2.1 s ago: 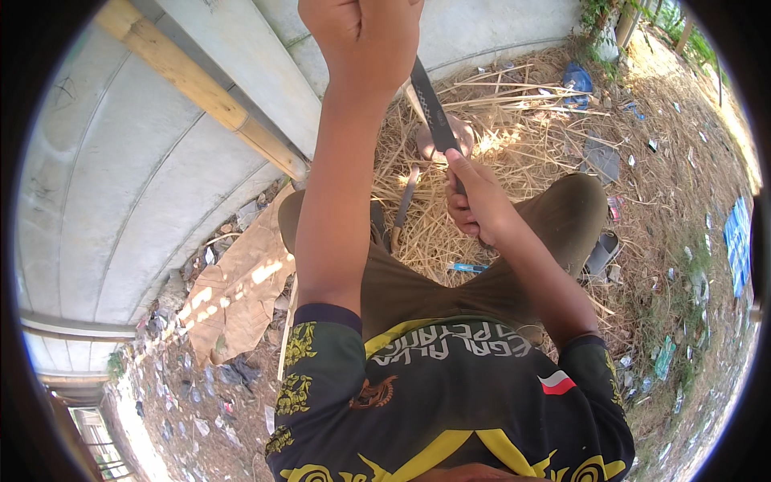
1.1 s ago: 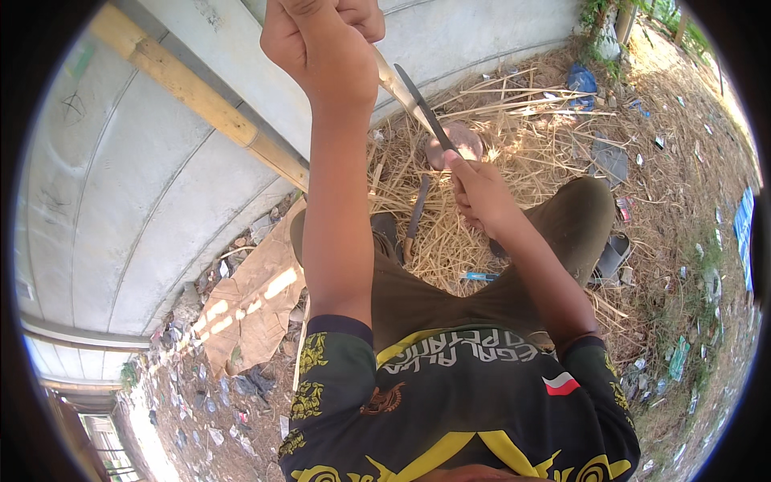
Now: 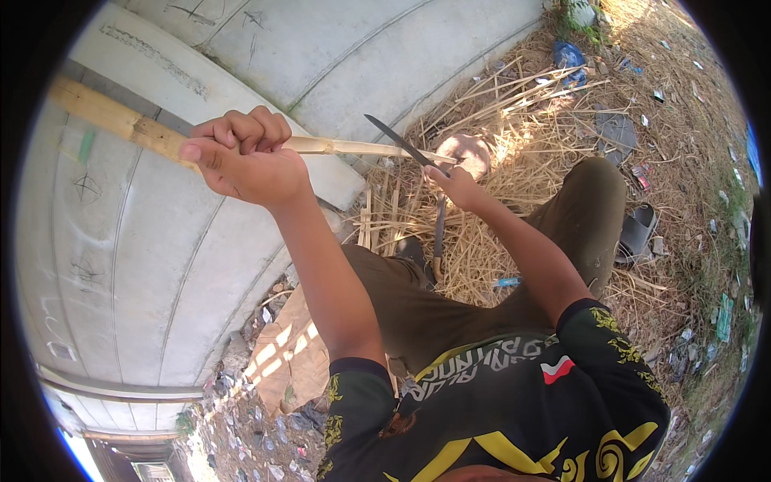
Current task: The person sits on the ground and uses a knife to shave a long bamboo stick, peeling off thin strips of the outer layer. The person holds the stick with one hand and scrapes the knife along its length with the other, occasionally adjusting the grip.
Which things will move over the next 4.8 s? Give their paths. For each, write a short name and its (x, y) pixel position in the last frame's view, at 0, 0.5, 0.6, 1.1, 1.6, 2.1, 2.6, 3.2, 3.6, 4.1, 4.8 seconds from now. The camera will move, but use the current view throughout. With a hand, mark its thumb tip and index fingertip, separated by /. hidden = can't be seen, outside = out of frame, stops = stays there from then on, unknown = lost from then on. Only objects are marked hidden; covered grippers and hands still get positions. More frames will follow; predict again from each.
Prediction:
black-bladed knife: (412, 152) (453, 184) (431, 181) (433, 120) (434, 143) (428, 165) (436, 174) (441, 167) (404, 103) (528, 136) (573, 124)
long thin bamboo stick: (335, 146) (357, 154) (353, 157) (359, 133) (368, 128) (375, 129) (365, 138) (348, 152) (359, 132) (424, 190) (365, 183)
left hand: (172, 162)/(228, 151) (157, 192)/(208, 179) (152, 194)/(199, 188) (171, 131)/(218, 138) (173, 124)/(229, 125) (178, 133)/(231, 133) (156, 143)/(208, 148) (155, 175)/(201, 175) (160, 111)/(222, 119) (239, 128)/(370, 68) (168, 250)/(263, 138)
right hand: (427, 169)/(448, 194) (451, 193)/(461, 211) (433, 192)/(442, 213) (433, 153)/(429, 173) (444, 177)/(443, 199) (437, 179)/(443, 200) (442, 189)/(449, 207) (444, 178)/(447, 199) (423, 147)/(418, 184) (496, 193)/(481, 224) (556, 187)/(512, 210)

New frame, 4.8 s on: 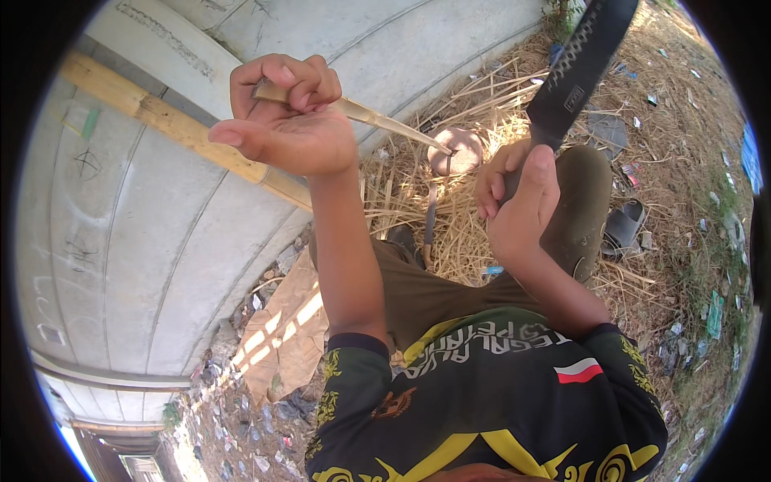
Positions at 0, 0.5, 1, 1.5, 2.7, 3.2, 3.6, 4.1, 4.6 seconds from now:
black-bladed knife: (564, 94) (412, 141) (418, 139) (436, 92) (460, 76) (538, 65) (554, 69) (417, 152) (417, 135)
long thin bamboo stick: (376, 118) (374, 109) (385, 123) (370, 117) (397, 115) (384, 120) (378, 119) (392, 118) (383, 108)
left hand: (188, 156)/(288, 78) (225, 140)/(319, 70) (233, 120)/(330, 65) (201, 108)/(287, 68) (355, 8)/(327, 85) (312, 8)/(298, 101) (304, 12)/(284, 103) (357, 4)/(335, 80) (310, 7)/(289, 90)
right hand: (548, 148)/(508, 170) (453, 151)/(451, 185) (446, 160)/(454, 198) (468, 126)/(470, 174) (490, 119)/(486, 172) (489, 116)/(480, 172) (487, 115)/(478, 162) (429, 174)/(453, 201) (434, 160)/(440, 191)

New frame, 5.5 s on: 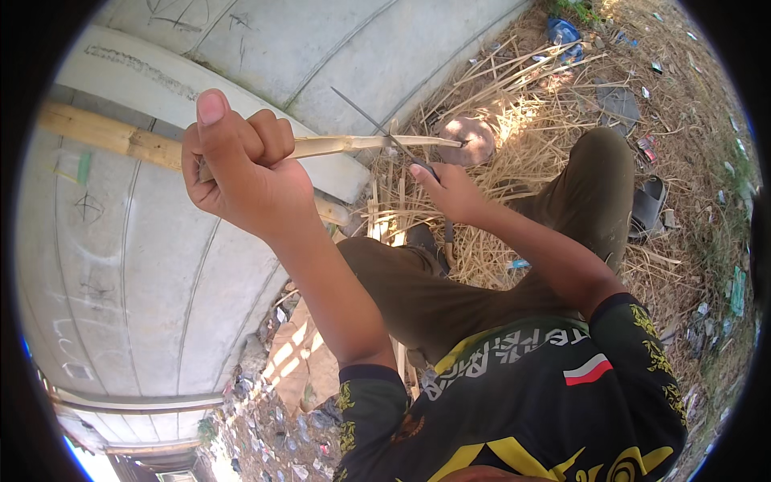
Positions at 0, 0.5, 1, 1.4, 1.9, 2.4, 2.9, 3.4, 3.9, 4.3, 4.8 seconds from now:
black-bladed knife: (393, 141) (401, 140) (403, 151) (391, 153) (421, 172) (422, 165) (439, 167) (470, 174) (431, 167) (472, 61) (561, 45)
long thin bamboo stick: (349, 143) (371, 137) (374, 147) (376, 159) (376, 171) (375, 177) (378, 180) (377, 185) (368, 165) (323, 146) (334, 175)
left hand: (211, 95)/(225, 178) (200, 133)/(214, 205) (168, 169)/(203, 222) (158, 228)/(208, 251) (175, 239)/(216, 260) (212, 251)/(237, 281) (224, 259)/(244, 294) (225, 269)/(240, 299) (210, 219)/(243, 260) (147, 186)/(220, 157) (176, 191)/(275, 143)
right hand: (414, 169)/(433, 191) (423, 167)/(445, 195) (423, 178)/(439, 206) (419, 183)/(437, 203) (435, 186)/(446, 217) (437, 189)/(449, 210) (449, 184)/(461, 208) (471, 182)/(478, 206) (430, 177)/(444, 192) (474, 115)/(459, 144) (541, 85)/(510, 125)

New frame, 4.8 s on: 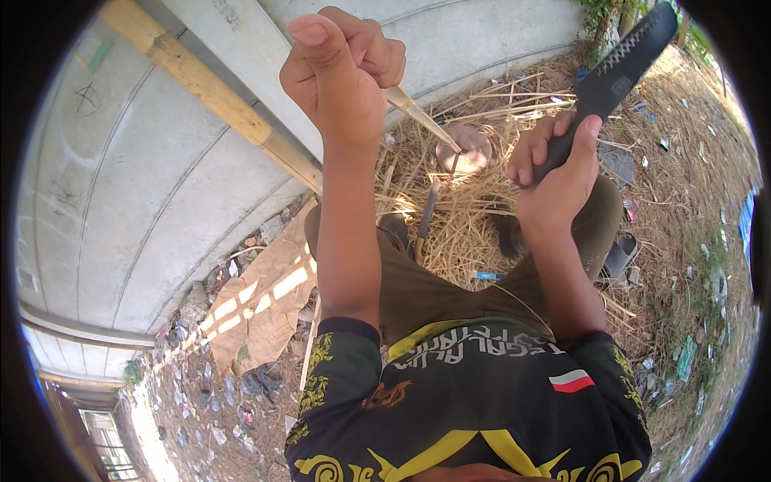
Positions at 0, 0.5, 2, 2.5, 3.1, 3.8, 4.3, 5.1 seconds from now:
black-bladed knife: (606, 89) (548, 124) (551, 87) (601, 96) (460, 127) (455, 133) (439, 129) (426, 137)
long thin bamboo stick: (407, 105) (434, 110) (439, 115) (444, 113) (438, 110) (462, 107) (450, 114) (452, 125)
left hand: (259, 43)/(349, 61) (281, 46)/(382, 70) (289, 49)/(370, 78) (283, 65)/(375, 87) (272, 55)/(362, 80) (313, 23)/(384, 64) (299, 54)/(370, 82) (422, 81)/(343, 130)
right hand: (579, 112)/(542, 134) (531, 155)/(509, 185) (558, 114)/(540, 153) (545, 139)/(526, 175) (491, 154)/(491, 198) (493, 147)/(481, 195) (453, 160)/(457, 194) (446, 173)/(450, 197)

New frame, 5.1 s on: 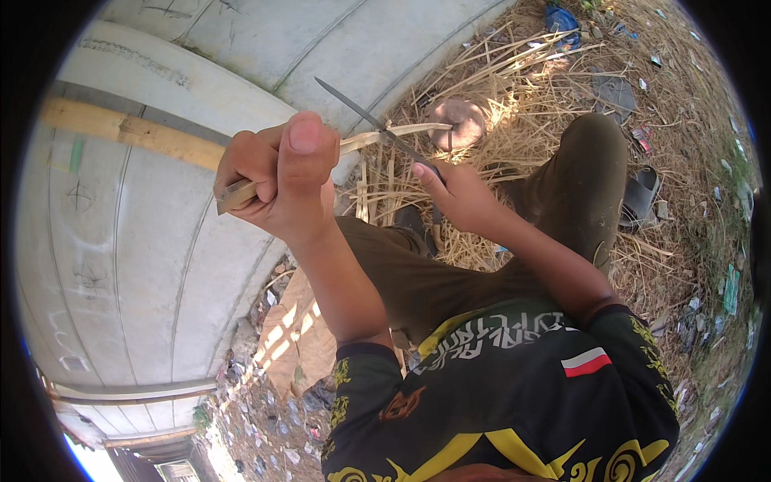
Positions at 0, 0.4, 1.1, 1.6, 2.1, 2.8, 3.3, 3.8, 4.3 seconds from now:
black-bladed knife: (389, 135) (396, 135) (391, 131) (406, 124) (379, 137) (407, 121) (417, 134) (420, 135) (436, 138)
long thin bamboo stick: (359, 141) (361, 145) (330, 151) (349, 140) (324, 154) (336, 118) (348, 141) (334, 150) (327, 159)
left hand: (298, 119)/(261, 191) (301, 135)/(255, 197) (241, 135)/(218, 187) (307, 160)/(271, 208) (229, 181)/(211, 214) (195, 151)/(184, 179) (179, 196)/(187, 218) (181, 217)/(189, 236) (179, 223)/(188, 236)
right hand: (419, 166)/(436, 185) (420, 169)/(439, 187) (412, 154)/(439, 185) (424, 155)/(445, 174) (411, 156)/(432, 177) (426, 138)/(438, 159) (430, 153)/(446, 170) (432, 152)/(447, 169) (439, 149)/(458, 166)

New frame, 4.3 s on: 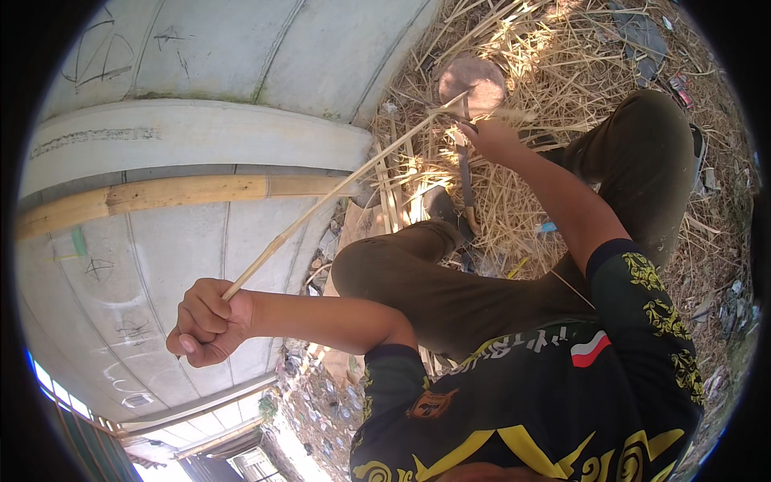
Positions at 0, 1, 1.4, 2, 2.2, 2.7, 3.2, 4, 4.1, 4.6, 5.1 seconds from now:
black-bladed knife: (452, 116) (419, 118) (441, 112) (488, 1) outside outside outside (554, 81) (553, 83) (556, 86) (520, 113)
long thin bamboo stick: (320, 202) (327, 185) (317, 210) (336, 163) (344, 126) (298, 121) (346, 174) (215, 161) (232, 174) (261, 146) (248, 160)
left hand: (186, 344)/(201, 340) (169, 308)/(197, 327) (164, 344)/(198, 358) (224, 290)/(236, 287) (252, 219)/(272, 222) (392, 134)/(366, 125) (382, 98)/(366, 81) (229, 113)/(234, 137) (249, 116)/(263, 146) (312, 99)/(328, 123) (182, 204)/(230, 139)
right hand: (458, 130)/(483, 144) (428, 141)/(443, 159) (426, 121)/(447, 140) (451, 39)/(466, 44) (471, 0)/(499, 13) outside/(485, 0) (377, 49)/(414, 59) (537, 96)/(560, 117) (536, 98)/(559, 120) (539, 101)/(562, 122) (518, 133)/(533, 144)

